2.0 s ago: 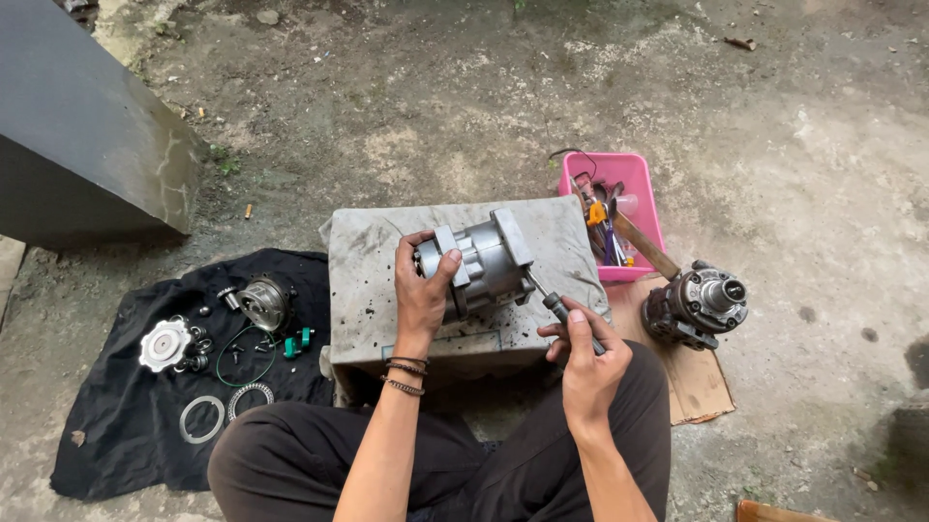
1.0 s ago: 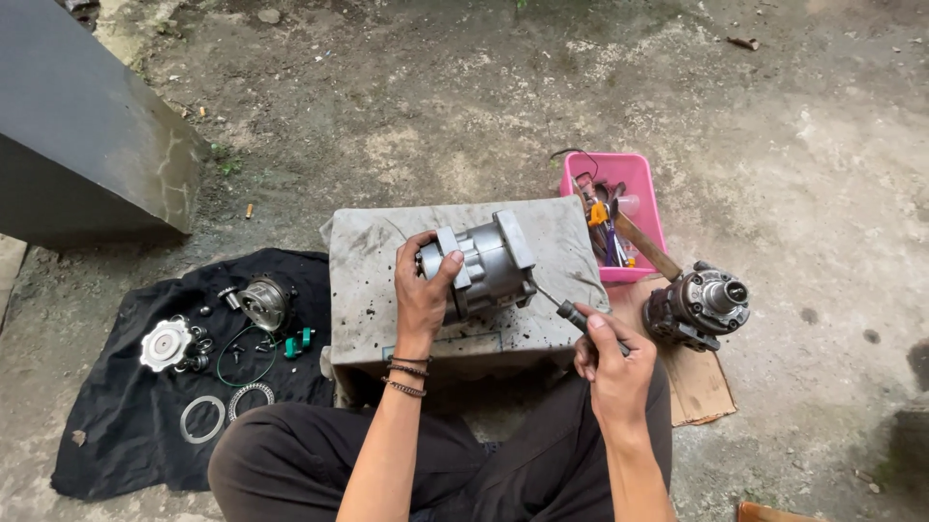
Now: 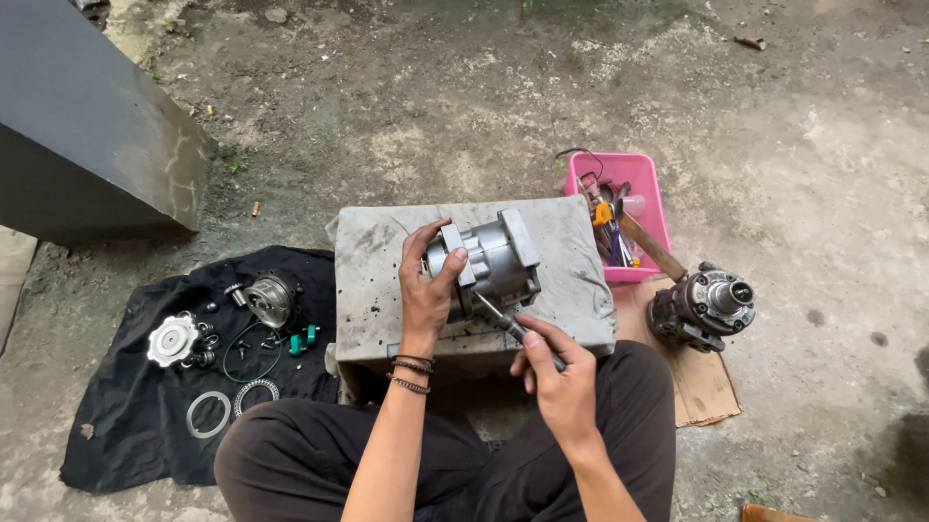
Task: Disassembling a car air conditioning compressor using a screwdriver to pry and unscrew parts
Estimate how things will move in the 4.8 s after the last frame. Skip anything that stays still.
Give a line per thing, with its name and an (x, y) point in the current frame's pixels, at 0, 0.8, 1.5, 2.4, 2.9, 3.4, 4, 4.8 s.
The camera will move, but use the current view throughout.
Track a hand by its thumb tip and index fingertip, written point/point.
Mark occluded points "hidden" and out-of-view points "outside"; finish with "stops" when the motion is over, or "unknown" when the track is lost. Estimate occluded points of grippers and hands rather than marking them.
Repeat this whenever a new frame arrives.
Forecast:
silver compressor housing: (483, 262) (484, 263) (482, 263) (483, 263) (478, 267) (480, 266) (504, 287) (476, 279)
dark-handled screwdriver: (517, 332) (515, 335) (560, 336) (568, 330) (575, 295) hidden hidden (560, 296)
left hand: (465, 254)/(451, 222) (463, 254)/(451, 226) (461, 254)/(449, 233) (456, 259)/(447, 228) (476, 325)/(422, 235) (475, 332)/(424, 244) (524, 343)/(440, 244) (462, 330)/(423, 241)
right hand: (529, 339)/(515, 320) (528, 346)/(513, 327) (565, 351)/(569, 328) (570, 352)/(578, 326) (575, 315)/(579, 288) (531, 270)/(542, 243) (567, 262)/(541, 255) (526, 276)/(511, 275)

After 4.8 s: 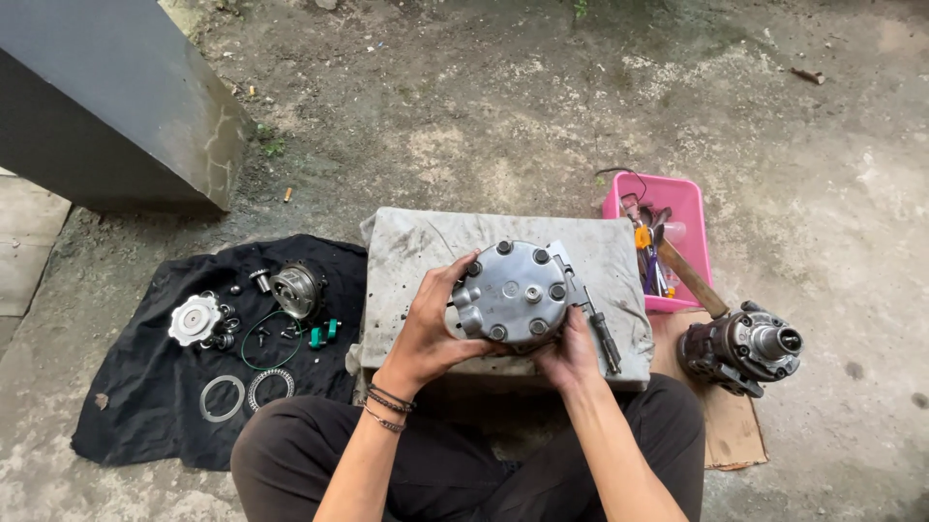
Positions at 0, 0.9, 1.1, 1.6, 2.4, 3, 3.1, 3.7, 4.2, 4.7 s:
silver compressor housing: (515, 294) (515, 289) (514, 288) (518, 285) (516, 277) (520, 270) (526, 272) (542, 285) (580, 265) (577, 266)
left hand: (502, 348)/(474, 253) (497, 348)/(466, 264) (496, 346)/(465, 265) (505, 335)/(469, 264) (496, 296)/(469, 246) (502, 283)/(473, 244) (511, 269)/(477, 244) (539, 253)/(483, 275) (558, 285)/(557, 259) (548, 286)/(577, 268)
right hand: (562, 295)/(546, 292) (561, 294)/(542, 291) (561, 294)/(541, 291) (570, 294)/(540, 283) (560, 308)/(537, 290) (564, 297)/(546, 288) (571, 290)/(551, 282) (586, 282)/(565, 282) (603, 297)/(583, 298) (601, 297)/(582, 303)

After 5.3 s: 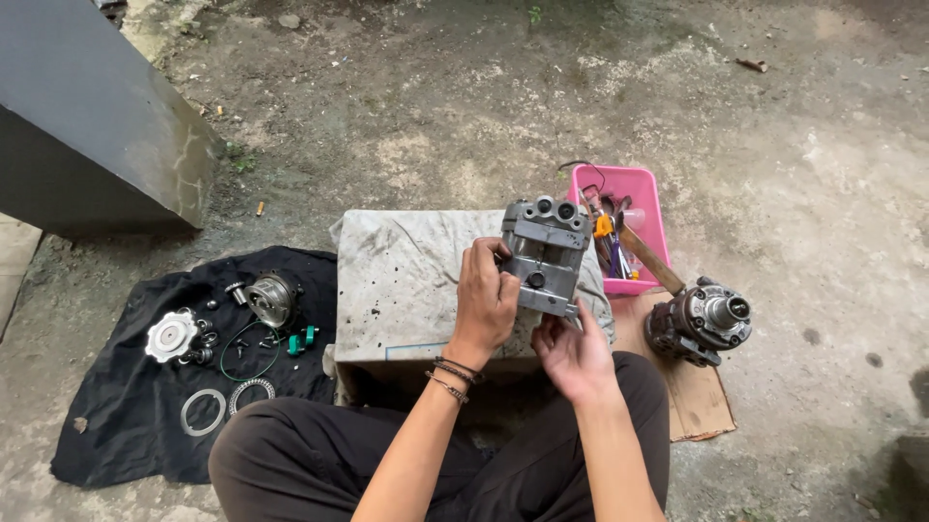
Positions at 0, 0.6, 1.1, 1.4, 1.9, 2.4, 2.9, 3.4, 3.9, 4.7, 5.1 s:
silver compressor housing: (546, 257) (537, 266) (534, 274) (536, 280) (534, 284) (532, 286) (531, 286) (534, 287) stops
left hand: (510, 277)/(509, 259) (511, 292)/(510, 275) (512, 304)/(497, 253) (519, 311)/(506, 259) (468, 296)/(471, 297) (475, 289)/(480, 289) (509, 327)/(515, 274) (524, 330)/(517, 285) (540, 333)/(537, 299) (525, 321)/(500, 303) (523, 321)/(495, 300)
right hand: (582, 294)/(560, 311) (506, 240)/(565, 195) (514, 252)/(552, 220) (518, 261)/(556, 229) (519, 272)/(557, 237) (514, 273)/(555, 241) (515, 276)/(556, 244) (517, 272)/(556, 240) (535, 255)/(556, 241) stops

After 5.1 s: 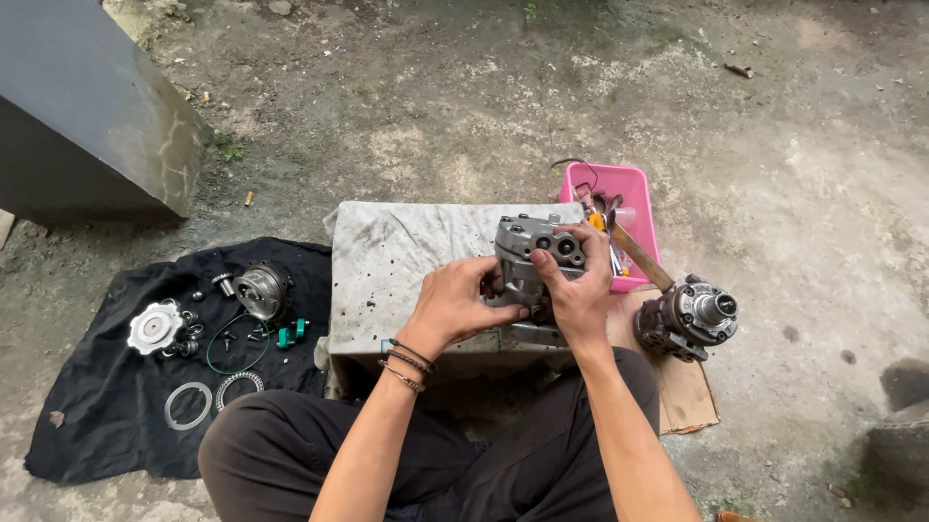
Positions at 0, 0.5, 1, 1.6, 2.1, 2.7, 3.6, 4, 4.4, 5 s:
silver compressor housing: (537, 277) (532, 279) (529, 274) (511, 270) (473, 262) (465, 261) (469, 280) stops
dark-handled screwdriver: hidden hidden hidden (569, 314) (558, 301) (554, 304) (550, 293) (531, 278) (542, 271) (537, 262)
left hand: (521, 316)/(493, 294) (469, 272)/(484, 259) (535, 251)/(519, 194) (506, 277)/(486, 222) (469, 254)/(427, 244) (459, 234)/(407, 249) (455, 256)/(443, 219) stops
right hand: (530, 253)/(555, 236) (528, 252)/(555, 235) (588, 252)/(547, 231) (583, 261)/(574, 236) (550, 315)/(565, 304) (545, 314)/(559, 310) (556, 300)/(553, 289) (537, 284)/(539, 283) (548, 275)/(548, 272) (544, 269)/(543, 263)

